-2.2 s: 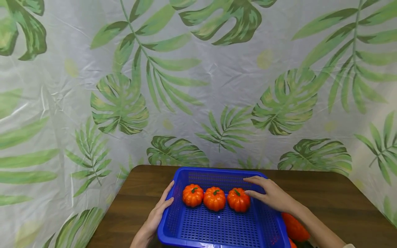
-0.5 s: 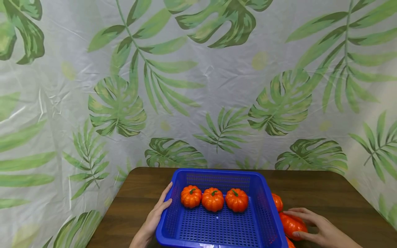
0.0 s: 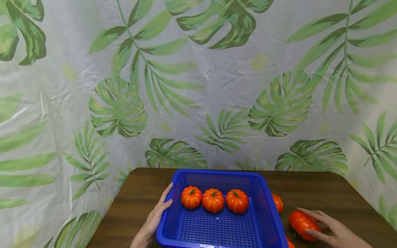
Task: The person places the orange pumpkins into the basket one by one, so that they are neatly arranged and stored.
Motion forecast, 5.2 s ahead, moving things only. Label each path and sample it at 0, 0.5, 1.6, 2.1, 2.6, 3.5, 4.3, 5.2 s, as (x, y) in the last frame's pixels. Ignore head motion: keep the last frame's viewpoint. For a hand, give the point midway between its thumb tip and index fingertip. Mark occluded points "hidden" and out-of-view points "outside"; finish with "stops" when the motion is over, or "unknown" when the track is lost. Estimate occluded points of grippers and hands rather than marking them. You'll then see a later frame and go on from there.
small orange pumpkin: (304, 225) (304, 225) (307, 227) (307, 226) (308, 228) (305, 220) (270, 196) (226, 187)
right hand: (303, 217) (301, 216) (305, 216) (307, 215) (307, 218) (307, 212) (272, 190) (229, 181)

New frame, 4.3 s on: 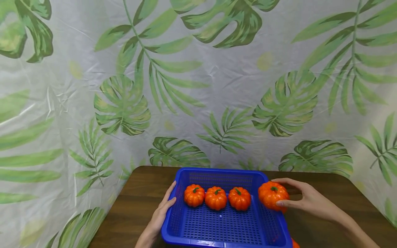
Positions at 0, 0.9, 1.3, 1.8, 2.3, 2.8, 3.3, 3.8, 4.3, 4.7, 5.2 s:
small orange pumpkin: (274, 196) (229, 187) (212, 191) (195, 205) (192, 219) (191, 223) stops
right hand: (276, 190) (232, 180) (214, 184) (199, 198) (195, 210) (196, 213) (220, 194) (282, 189) (287, 199) (283, 201) (289, 203)

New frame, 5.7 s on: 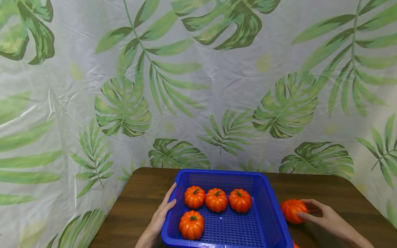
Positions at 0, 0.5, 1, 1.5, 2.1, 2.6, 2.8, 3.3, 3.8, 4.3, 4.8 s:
small orange pumpkin: (295, 211) (293, 212) (297, 211) (302, 211) (301, 211) (301, 215) (302, 216) (302, 218) (297, 200) (274, 188) (247, 193)
right hand: (300, 205) (301, 208) (299, 205) (301, 206) (299, 208) (300, 212) (301, 214) (307, 210) (300, 196) (279, 183) (251, 188)

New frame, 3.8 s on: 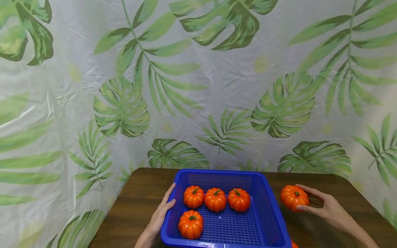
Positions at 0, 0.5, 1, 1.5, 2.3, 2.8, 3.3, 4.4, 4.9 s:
small orange pumpkin: (295, 198) (273, 188) (246, 192) (230, 203) (218, 213) (215, 220) (216, 226) stops
right hand: (298, 195) (277, 182) (249, 187) (232, 197) (219, 206) (216, 213) (217, 219) (218, 214) (236, 197)

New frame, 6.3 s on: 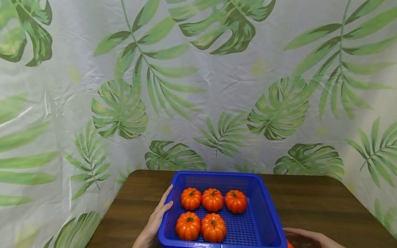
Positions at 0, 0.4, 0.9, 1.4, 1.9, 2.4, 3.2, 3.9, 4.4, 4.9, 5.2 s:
small orange pumpkin: (289, 245) (289, 245) (290, 245) (291, 245) (290, 246) (290, 247) (298, 244) (303, 241) (300, 237) (305, 241) (303, 240)
right hand: (293, 236) (292, 239) (294, 241) (296, 239) (293, 240) (293, 242) (305, 236) (306, 237) (303, 229) (311, 234) (309, 233)

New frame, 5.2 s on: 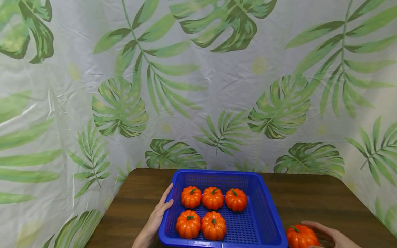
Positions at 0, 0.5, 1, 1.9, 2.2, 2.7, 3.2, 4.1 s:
small orange pumpkin: (303, 239) (300, 238) (297, 218) (275, 195) (262, 198) (246, 203) (240, 216) (237, 220)
right hand: (309, 232) (306, 232) (302, 212) (282, 191) (270, 193) (252, 197) (243, 211) (241, 214)

